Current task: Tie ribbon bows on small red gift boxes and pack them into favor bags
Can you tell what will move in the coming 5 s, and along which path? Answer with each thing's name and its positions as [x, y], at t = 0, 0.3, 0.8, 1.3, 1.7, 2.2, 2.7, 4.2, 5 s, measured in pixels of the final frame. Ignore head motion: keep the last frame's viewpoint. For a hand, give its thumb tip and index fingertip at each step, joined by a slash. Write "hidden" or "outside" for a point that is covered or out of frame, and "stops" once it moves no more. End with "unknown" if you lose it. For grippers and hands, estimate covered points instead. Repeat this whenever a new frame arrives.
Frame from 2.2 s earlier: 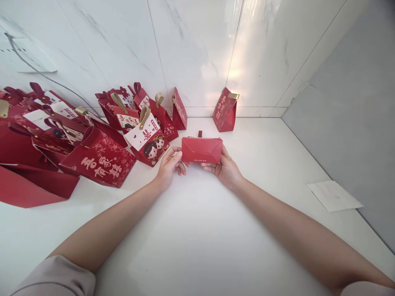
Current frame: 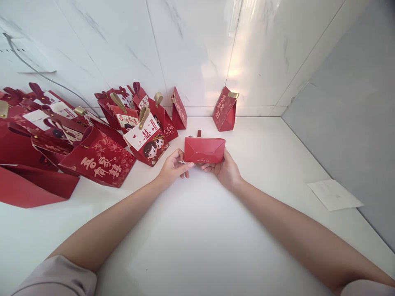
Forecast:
red window gift box with white wedding card: [204, 150] [204, 152] [204, 152] [198, 141] [200, 141] [197, 147] [193, 143] [194, 147] [184, 143]
left hand: [193, 163]/[181, 161] [196, 167]/[187, 163] [195, 168]/[190, 158] [194, 167]/[184, 172] [195, 169]/[195, 159] [196, 167]/[191, 151] [188, 160]/[183, 144] [196, 171]/[183, 136] [175, 150]/[184, 144]
right hand: [220, 147]/[206, 152] [205, 159]/[203, 154] [206, 156]/[205, 153] [221, 149]/[212, 146] [213, 152]/[216, 145] [200, 164]/[210, 140] [201, 166]/[208, 142] [210, 154]/[209, 147] [204, 159]/[203, 161]

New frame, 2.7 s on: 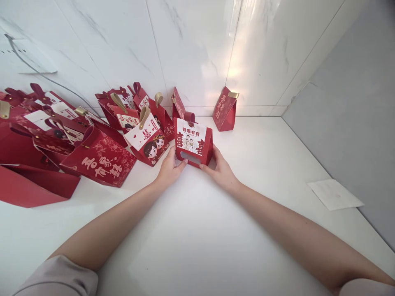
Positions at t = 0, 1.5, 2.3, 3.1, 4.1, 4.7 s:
red window gift box with white wedding card: [193, 143] [194, 147] [184, 143] [195, 150] [192, 154] [195, 164]
left hand: [188, 160]/[183, 144] [196, 171]/[183, 136] [176, 150]/[184, 144] [179, 154]/[181, 159] [183, 157]/[170, 140] [179, 165]/[185, 158]
right hand: [201, 166]/[208, 142] [210, 154]/[209, 147] [204, 159]/[203, 161] [208, 156]/[206, 148] [211, 157]/[208, 145] [208, 171]/[210, 145]

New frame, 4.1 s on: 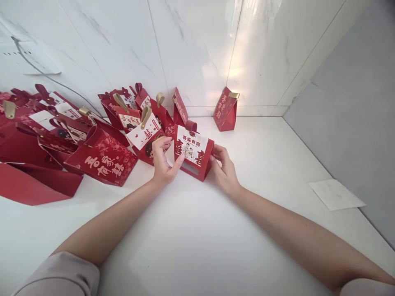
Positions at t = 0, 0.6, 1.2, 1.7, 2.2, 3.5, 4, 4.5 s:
red window gift box with white wedding card: [193, 153] [195, 163] [195, 165] [195, 147] [195, 146] [203, 154] stops
left hand: [184, 156]/[171, 139] [180, 164]/[186, 158] [186, 165]/[179, 145] [185, 154]/[187, 143] [185, 153]/[188, 143] [197, 185]/[200, 153] stops
right hand: [212, 156]/[208, 144] [208, 170]/[211, 145] [205, 171]/[206, 146] [210, 153]/[208, 139] [209, 153]/[207, 138] unknown

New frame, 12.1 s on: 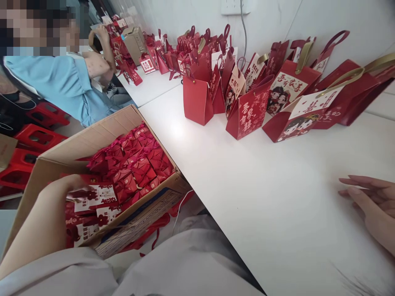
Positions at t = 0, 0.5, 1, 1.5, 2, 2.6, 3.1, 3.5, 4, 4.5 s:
red cartoon-couple gift box with white flap and gold handle: [301, 118] [301, 118] [301, 118] [301, 118] [323, 128] [359, 145] outside outside stops
red couple-portrait gift box with cream card and gold handle: [285, 92] [285, 92] [285, 92] [285, 92] [285, 92] [285, 92] [285, 92] [294, 74] outside outside

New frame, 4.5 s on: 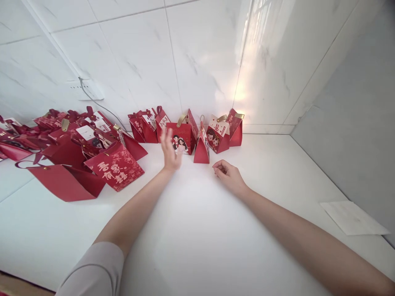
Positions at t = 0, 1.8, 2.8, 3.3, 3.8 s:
red window gift box with white wedding card: [149, 127] [201, 173] [201, 164] [200, 168] [202, 160]
left hand: [183, 147]/[170, 130] [184, 169]/[188, 158] [185, 166]/[196, 162] [179, 163]/[193, 161] [187, 162]/[194, 157]
right hand: [216, 169]/[214, 169] [215, 179]/[213, 157] [209, 178]/[209, 163] [207, 182]/[208, 163] [218, 166]/[212, 155]

